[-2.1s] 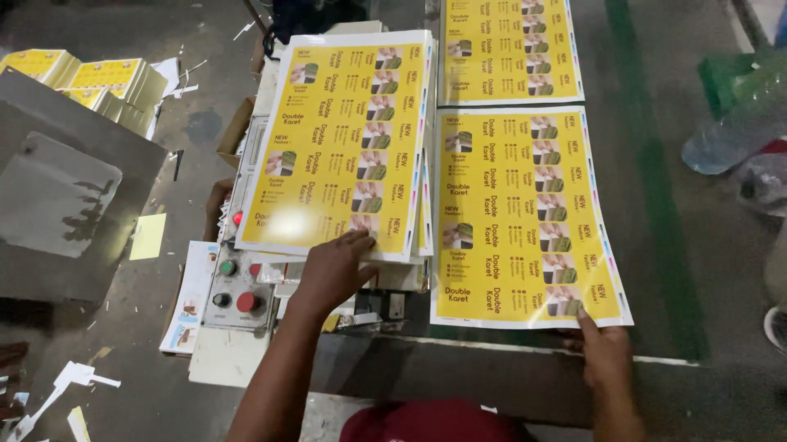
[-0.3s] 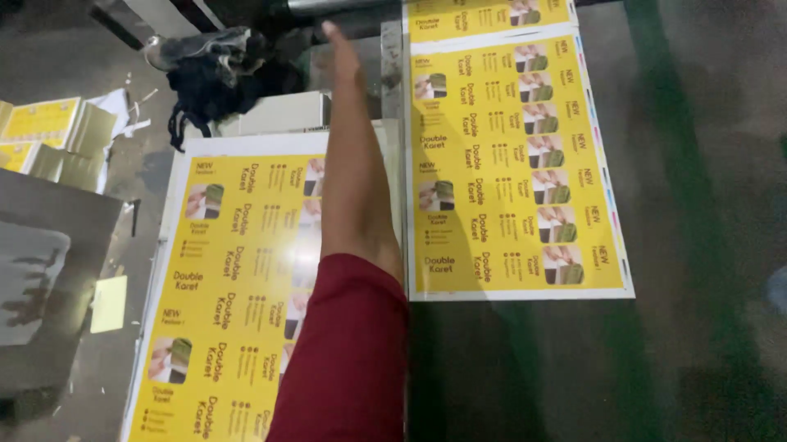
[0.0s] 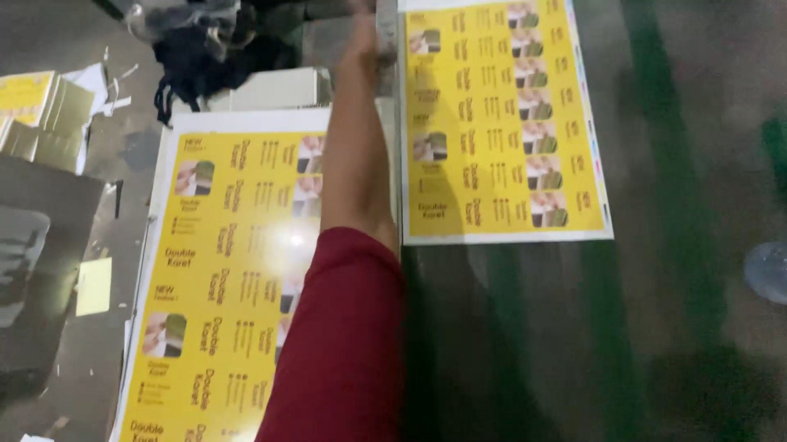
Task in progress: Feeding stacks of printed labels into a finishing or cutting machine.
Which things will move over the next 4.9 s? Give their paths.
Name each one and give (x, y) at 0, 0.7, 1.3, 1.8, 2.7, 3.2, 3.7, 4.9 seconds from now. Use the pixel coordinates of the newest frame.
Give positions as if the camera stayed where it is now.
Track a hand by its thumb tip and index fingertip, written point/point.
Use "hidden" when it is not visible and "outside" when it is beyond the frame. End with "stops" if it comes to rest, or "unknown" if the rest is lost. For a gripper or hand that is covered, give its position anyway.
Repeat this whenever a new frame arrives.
yellow printed label sheet: (234, 276) (234, 276) (424, 412) (540, 252) (519, 120) stops
yellow printed label sheet: hidden hidden hidden hidden hidden (206, 374) (206, 374) outside
left hand: (374, 10)/(385, 9) outside/(315, 380) outside (335, 434)/(320, 402) (313, 409)/(317, 381) outside (362, 440)/(320, 401) outside

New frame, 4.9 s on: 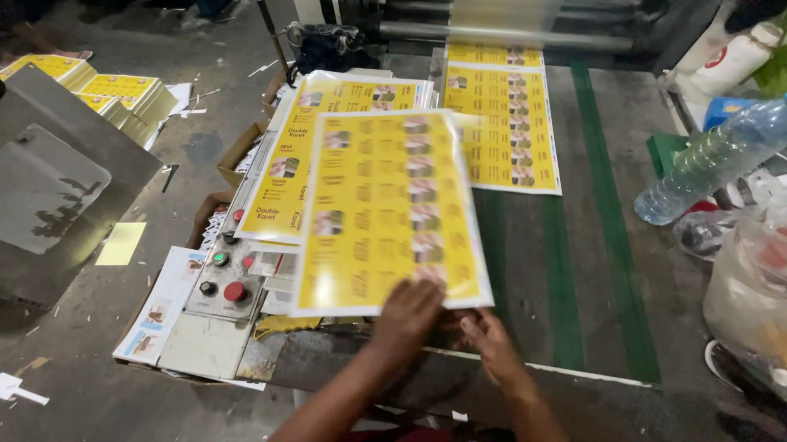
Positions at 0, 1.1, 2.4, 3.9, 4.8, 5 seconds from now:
yellow printed label sheet: (391, 209) (504, 225) (522, 140) (522, 140) hidden hidden
yellow printed label sheet: (301, 141) (345, 180) (525, 287) (511, 147) stops
yellow printed label sheet: hidden hidden (349, 166) (398, 255) (526, 299) (520, 296)
yellow printed label sheet: hidden hidden hidden (337, 140) (349, 183) (355, 194)
left hand: (434, 313)/(441, 290) (377, 271)/(380, 259) (392, 283)/(368, 241) (482, 369)/(479, 341) (367, 285)/(365, 264) (369, 280)/(374, 261)
right hand: (467, 325)/(464, 307) (552, 294)/(555, 293) (611, 409)/(608, 406) (489, 369)/(476, 360) (601, 422)/(595, 419) (591, 420)/(584, 419)

